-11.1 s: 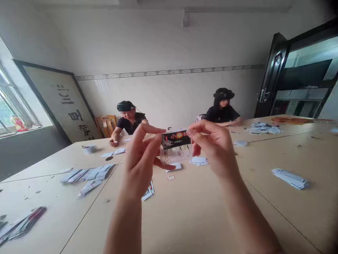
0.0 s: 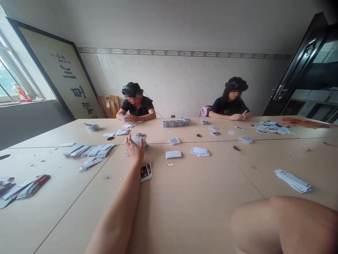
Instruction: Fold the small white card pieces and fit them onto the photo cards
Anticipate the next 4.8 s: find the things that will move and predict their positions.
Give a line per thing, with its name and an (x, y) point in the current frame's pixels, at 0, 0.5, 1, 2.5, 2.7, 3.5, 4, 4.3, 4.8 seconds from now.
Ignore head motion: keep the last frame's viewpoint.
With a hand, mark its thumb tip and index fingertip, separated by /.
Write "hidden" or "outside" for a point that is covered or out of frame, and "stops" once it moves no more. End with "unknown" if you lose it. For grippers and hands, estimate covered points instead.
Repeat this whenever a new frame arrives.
black photo sticker card: (144, 172) (144, 172) (144, 173) (154, 176) (158, 172) (158, 167) (154, 172) (156, 170) (159, 171)
left hand: (141, 138)/(129, 134) (35, 120)/outside (142, 173)/(146, 164) (152, 176)/(149, 179) (154, 173)/(149, 177) (159, 174)/(154, 178) (159, 175)/(154, 181) (160, 177)/(155, 182) (159, 178)/(155, 181)

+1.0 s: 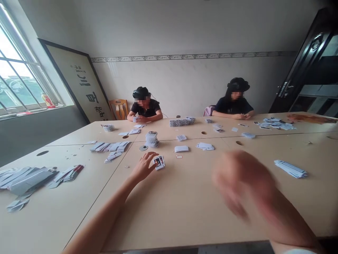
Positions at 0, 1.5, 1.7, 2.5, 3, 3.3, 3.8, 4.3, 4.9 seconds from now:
black photo sticker card: (158, 162) (167, 164) (170, 160) (170, 157) (167, 160) (169, 160) (171, 161) stops
left hand: (157, 162)/(159, 155) (166, 163)/(163, 166) (168, 160)/(163, 164) (171, 162)/(167, 166) (172, 163)/(167, 168) (172, 164)/(168, 169) (171, 166)/(168, 168) (171, 164)/(166, 168) (170, 163)/(165, 167)

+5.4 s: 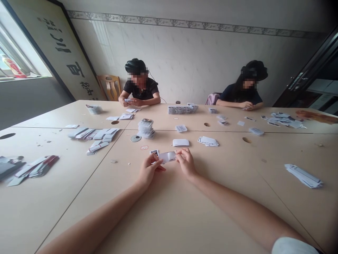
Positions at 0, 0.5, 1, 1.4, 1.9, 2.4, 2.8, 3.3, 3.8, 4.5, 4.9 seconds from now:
black photo sticker card: (165, 157) (165, 157) (163, 156) (166, 158) (165, 163) (167, 162) (166, 161) (165, 160) (165, 162) (165, 165) (165, 166)
left hand: (165, 159)/(157, 163) (166, 161)/(159, 165) (165, 160)/(158, 161) (164, 160)/(159, 158) (165, 158)/(165, 163) (167, 163)/(168, 164) (166, 162)/(167, 160) (167, 160)/(168, 161) (168, 163)/(167, 161) (168, 160)/(165, 164) (168, 161)/(166, 164)
right hand: (177, 155)/(177, 157) (184, 149)/(183, 151) (171, 157)/(168, 159) (175, 154)/(172, 155) (168, 162)/(168, 163) (171, 157)/(170, 163) (174, 153)/(175, 160) (169, 157)/(171, 161) (170, 156)/(172, 161) (169, 160)/(170, 164) (170, 160)/(172, 165)

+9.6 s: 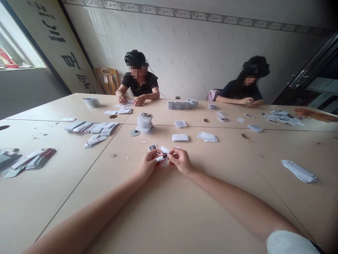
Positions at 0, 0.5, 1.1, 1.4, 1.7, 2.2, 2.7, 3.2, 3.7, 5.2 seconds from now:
white backing paper: (165, 150) (166, 150) (166, 150) (165, 149) (166, 150) (165, 150) (165, 150) (168, 147) (169, 145) (206, 132)
right hand: (167, 156)/(170, 158) (169, 155)/(172, 159) (168, 156)/(167, 158) (168, 156)/(167, 159) (168, 155)/(167, 159) (168, 156)/(168, 159) (168, 155)/(170, 159) (172, 150)/(173, 153) (173, 149)/(173, 151) (210, 133)/(212, 133)

